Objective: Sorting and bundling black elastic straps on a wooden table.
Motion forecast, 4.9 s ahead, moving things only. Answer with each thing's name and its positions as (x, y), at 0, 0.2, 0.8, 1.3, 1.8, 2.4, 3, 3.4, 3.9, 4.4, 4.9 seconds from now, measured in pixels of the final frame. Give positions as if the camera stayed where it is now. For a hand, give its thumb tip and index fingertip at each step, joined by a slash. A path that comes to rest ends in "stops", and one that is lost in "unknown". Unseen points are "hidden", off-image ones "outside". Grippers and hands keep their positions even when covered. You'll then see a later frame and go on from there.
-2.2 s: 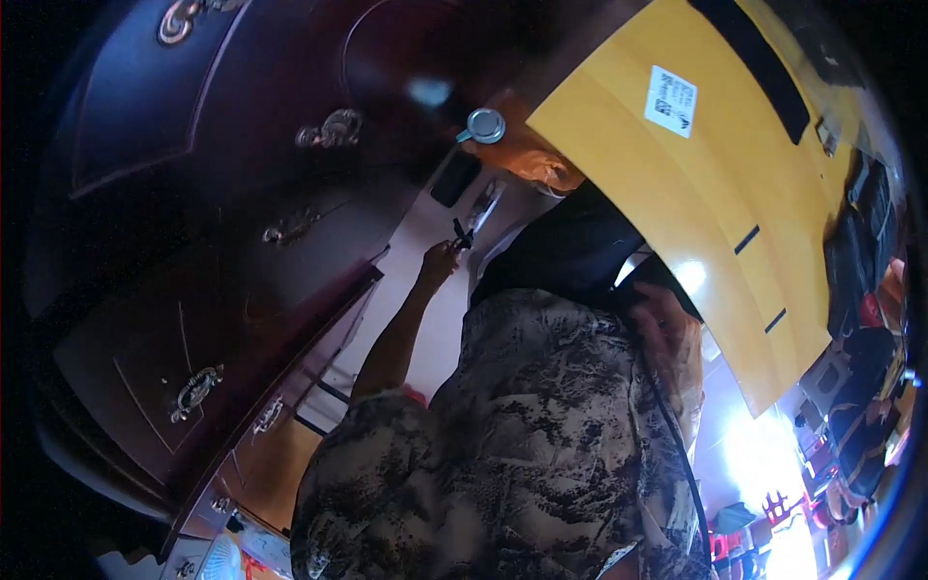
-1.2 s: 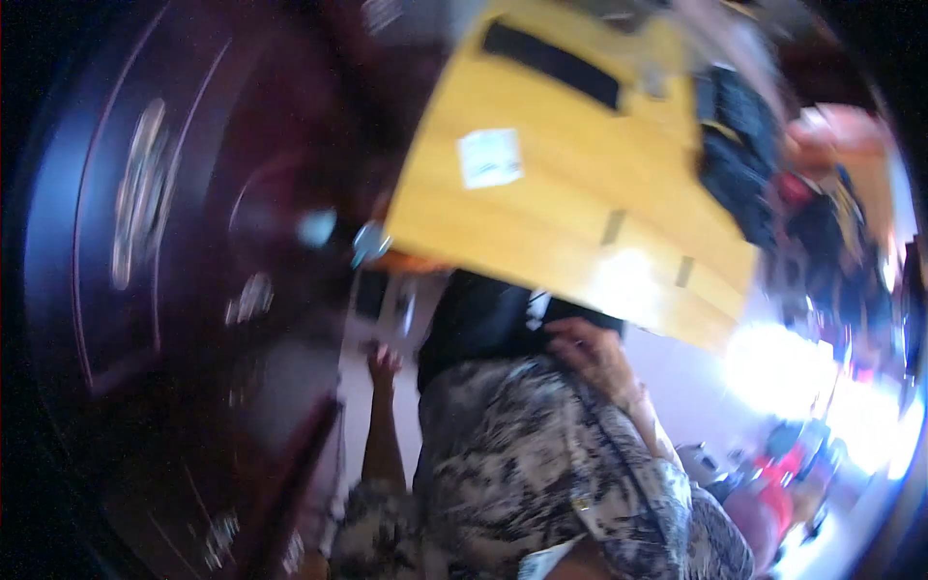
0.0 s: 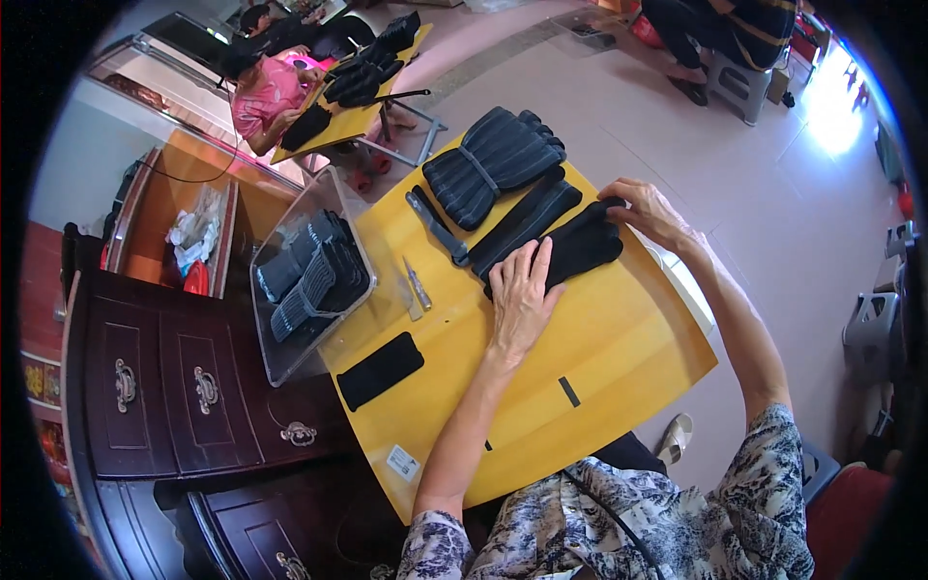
black elastic strap: hidden (580, 211) (648, 271) (636, 300) (524, 350) (493, 429) (467, 510) (503, 484) (514, 492) (517, 483) (517, 481)
left hand: (561, 287)/(546, 238) (557, 286)/(547, 242) (562, 275)/(523, 206) unknown
right hand: (609, 207)/(603, 196) (619, 191)/(615, 184) (712, 306)/(706, 295) (689, 356)/(686, 344) (599, 378)/(599, 360) (553, 425)/(535, 440) (513, 544)/(497, 551) (565, 487)/(536, 482) (638, 525)/(652, 427) (643, 452)/(634, 384) (670, 400)/(652, 348)

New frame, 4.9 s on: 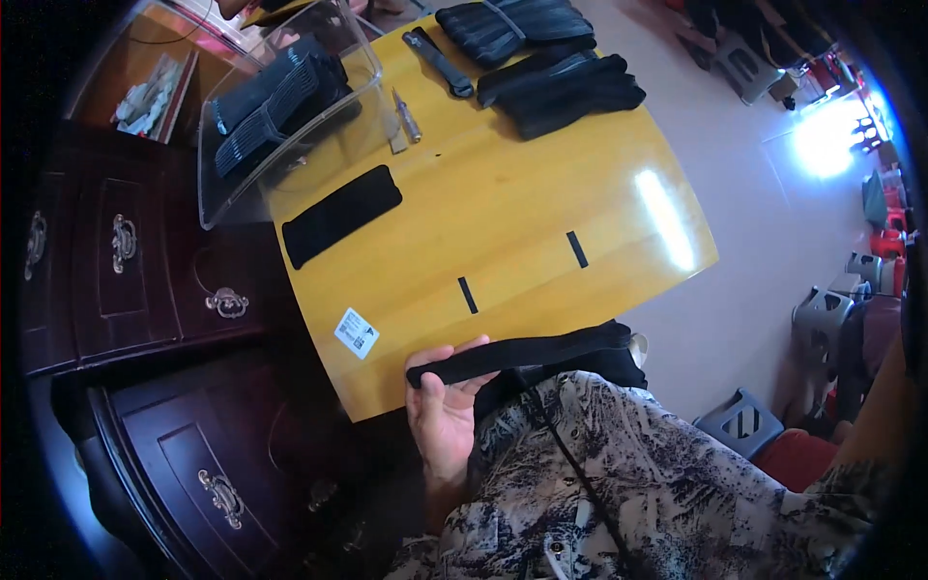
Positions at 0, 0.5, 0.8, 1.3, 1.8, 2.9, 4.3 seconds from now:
black elastic strap: (522, 351) (517, 349) (472, 306) (524, 315) (536, 309) (539, 340) hidden
left hand: (416, 381)/(444, 346) (415, 377)/(438, 345) (391, 379)/(394, 350) (432, 359)/(447, 344) (497, 382)/(501, 375) (520, 379)/(518, 367) (501, 328)/(526, 323)
right hand: (765, 210)/(729, 170) (754, 228)/(714, 213) (694, 203)/(653, 210) (500, 350)/(491, 311) (513, 341)/(512, 336) (545, 317)/(561, 308) (499, 371)/(458, 288)

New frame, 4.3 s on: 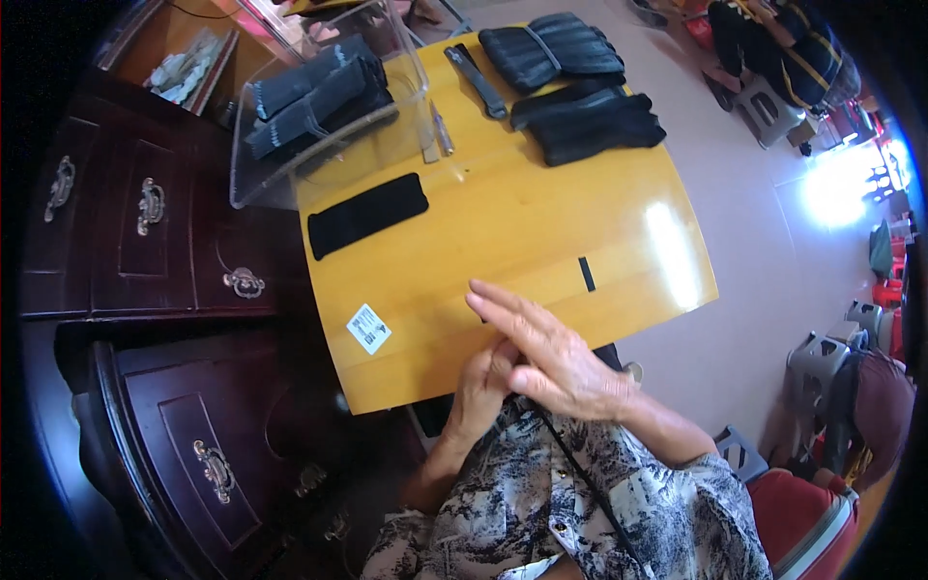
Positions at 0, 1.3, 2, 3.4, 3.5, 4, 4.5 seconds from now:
black elastic strap: hidden (498, 346) (508, 398) (568, 278) (563, 283) (561, 289) (539, 298)
left hand: (510, 339)/(532, 338) (503, 349)/(509, 344) (516, 370)/(535, 378) (529, 381)/(531, 357) (560, 370)/(568, 347) (545, 339)/(545, 324) (546, 352)/(536, 331)
right hand: (508, 377)/(476, 296) (511, 319)/(504, 277) (499, 343)/(520, 339) (609, 331)/(626, 293) (595, 343)/(613, 307) (559, 385)/(564, 337) (566, 375)/(571, 355)

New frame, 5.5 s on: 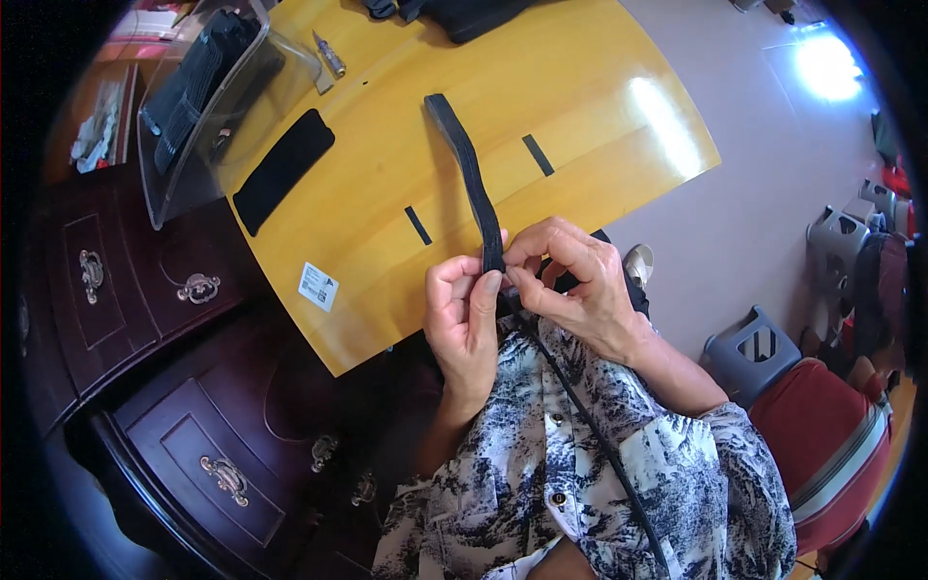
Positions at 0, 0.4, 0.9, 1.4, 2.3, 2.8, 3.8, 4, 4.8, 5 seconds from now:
black elastic strap: (477, 193) (491, 188) (478, 193) (412, 149) (414, 146) (419, 144) stops
small pointed metal tool: (329, 55) (329, 55) (329, 55) (329, 55) (467, 27) (490, 93) (503, 95) (520, 100) (476, 96) (485, 95)
left hand: (491, 271)/(479, 263) (495, 274)/(483, 261) (520, 210)/(509, 160) (471, 138)/(457, 116) (476, 133)/(466, 104) (478, 127)/(470, 102) (478, 131)/(465, 118) stops
right hand: (517, 275)/(523, 262) (524, 283)/(527, 259) (573, 196)/(567, 188) (362, 71)/(364, 39) (490, 21)/(499, 10) (510, 91)/(520, 79) (515, 98)/(523, 87) (533, 100)/(532, 95) (500, 82)/(510, 73) (471, 99)/(471, 86)

